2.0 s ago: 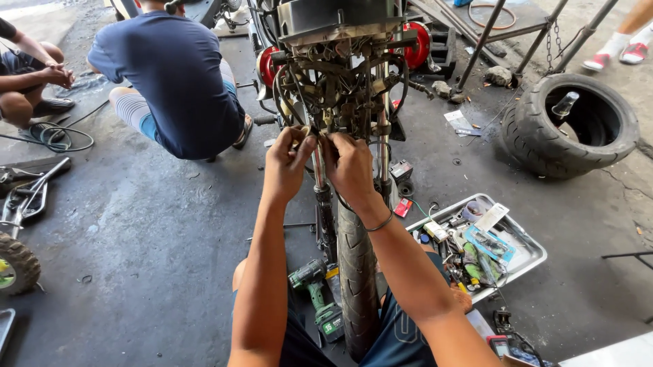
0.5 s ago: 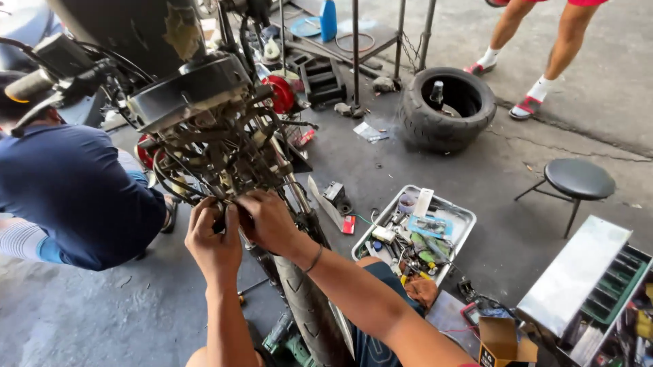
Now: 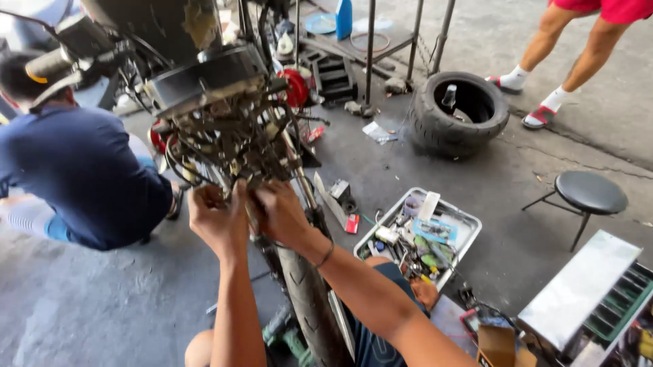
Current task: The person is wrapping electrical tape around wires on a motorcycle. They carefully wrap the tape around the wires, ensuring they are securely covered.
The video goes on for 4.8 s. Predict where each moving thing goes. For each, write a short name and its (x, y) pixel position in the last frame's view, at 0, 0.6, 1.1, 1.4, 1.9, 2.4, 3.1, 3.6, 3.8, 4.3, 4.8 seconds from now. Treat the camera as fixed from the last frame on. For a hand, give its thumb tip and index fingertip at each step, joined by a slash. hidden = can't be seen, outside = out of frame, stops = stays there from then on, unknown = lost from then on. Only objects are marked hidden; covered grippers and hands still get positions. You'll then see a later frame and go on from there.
black motorcycle wire bundle: (245, 190) (238, 192) (246, 186) (249, 191) (253, 193) (248, 192) (261, 199) (259, 196) stops
left hand: (237, 184)/(218, 193) (228, 200)/(236, 206) (235, 180)/(227, 176) (243, 178)/(240, 183) (255, 200)/(250, 213) (237, 183)/(219, 189) (274, 206)/(254, 189) (250, 180)/(250, 176) (242, 185)/(245, 179) (253, 202)/(253, 197) (268, 204)/(256, 201)
right hand: (249, 199)/(256, 205) (243, 193)/(245, 192) (255, 203)/(258, 203) (256, 202)/(258, 206) (261, 201)/(256, 190) (251, 196)/(255, 195) (260, 194)/(262, 189) (259, 198)/(259, 194) (256, 198)/(263, 192) (257, 191)/(256, 191) (269, 196)/(263, 192)

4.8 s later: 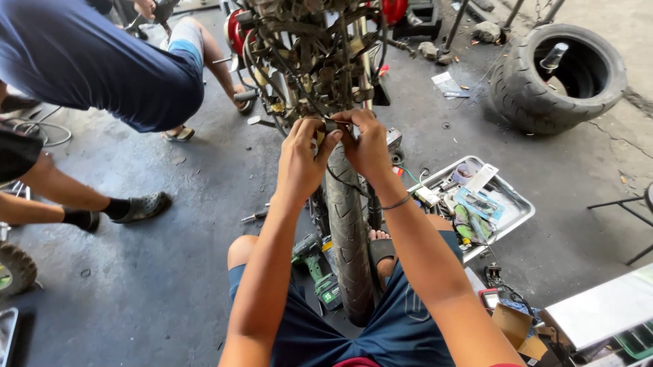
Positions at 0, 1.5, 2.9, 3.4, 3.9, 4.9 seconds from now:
roll of black electrical tape: hidden (338, 124) (326, 129) (342, 111) (343, 94) (328, 116)
left hand: (338, 133)/(326, 127) (316, 117)/(324, 111) (317, 111)/(322, 113) (325, 118)/(322, 113) (322, 103)/(332, 100) (320, 115)/(317, 108)
right hand: (337, 126)/(333, 120) (343, 108)/(352, 133) (335, 130)/(348, 115) (343, 93)/(350, 100) (344, 109)/(341, 103) (328, 121)/(333, 115)

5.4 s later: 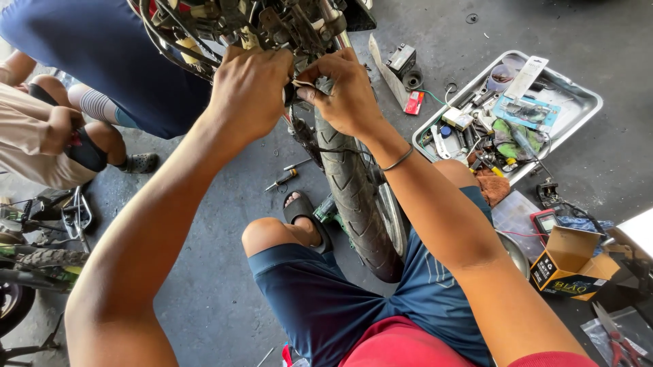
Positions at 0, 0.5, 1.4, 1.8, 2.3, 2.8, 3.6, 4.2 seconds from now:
roll of black electrical tape: (290, 95) (290, 101) (324, 77) (298, 46) (295, 45) (297, 69) (300, 98) (305, 89)
left hand: (266, 83)/(280, 86) (275, 74)/(275, 84) (292, 89)/(282, 90) (285, 70)/(284, 76) (281, 68)/(289, 60) (301, 92)/(292, 73) (287, 91)/(293, 75) (280, 86)/(280, 100)
right hand: (299, 94)/(302, 84) (285, 125)/(296, 72) (306, 95)/(315, 58) (290, 62)/(293, 37) (334, 61)/(326, 63) (316, 96)/(316, 89) (289, 104)/(303, 106) (292, 75)/(323, 87)

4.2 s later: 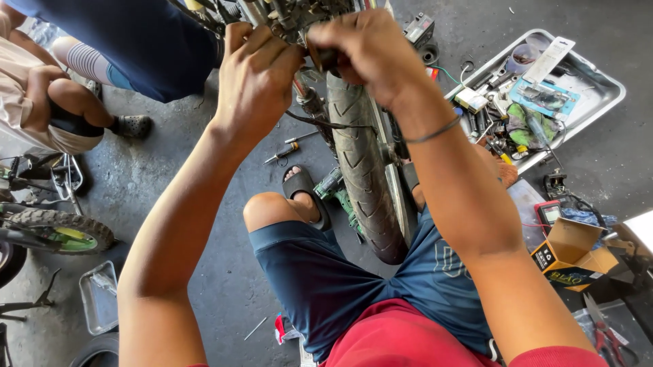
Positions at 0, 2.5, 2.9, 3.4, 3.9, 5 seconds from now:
roll of black electrical tape: (322, 51) hidden hidden (306, 90) (313, 84) (338, 60)
black motorcycle wire bundle: (304, 52) (302, 52) (301, 58) (307, 60) (300, 57) (320, 57)
left hand: (293, 46)/(292, 62) (285, 47)/(291, 39) (294, 56)/(296, 48) (295, 56)/(298, 46) (291, 58)/(299, 47) (328, 62)/(312, 52)

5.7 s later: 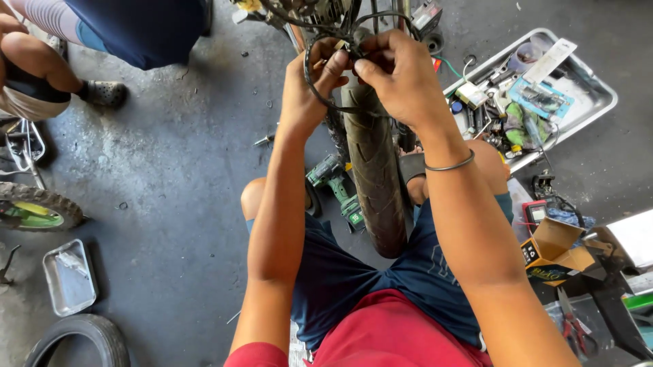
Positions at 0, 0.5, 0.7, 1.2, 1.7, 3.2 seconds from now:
roll of black electrical tape: (361, 53) (359, 58) (358, 54) (366, 38) (356, 48) (339, 48)
black motorcycle wire bundle: (346, 49) (337, 45) (333, 44) (332, 45) (326, 40) (315, 34)
left hand: (345, 58)/(347, 50) (341, 70)/(333, 48) (331, 63)/(329, 49) (344, 46)/(337, 61) (350, 35)/(337, 50) (315, 56)/(322, 37)
right hand: (361, 64)/(362, 47) (355, 71)/(365, 69) (352, 72)/(361, 73) (346, 69)/(349, 70) (351, 78)/(349, 79) (333, 63)/(340, 62)

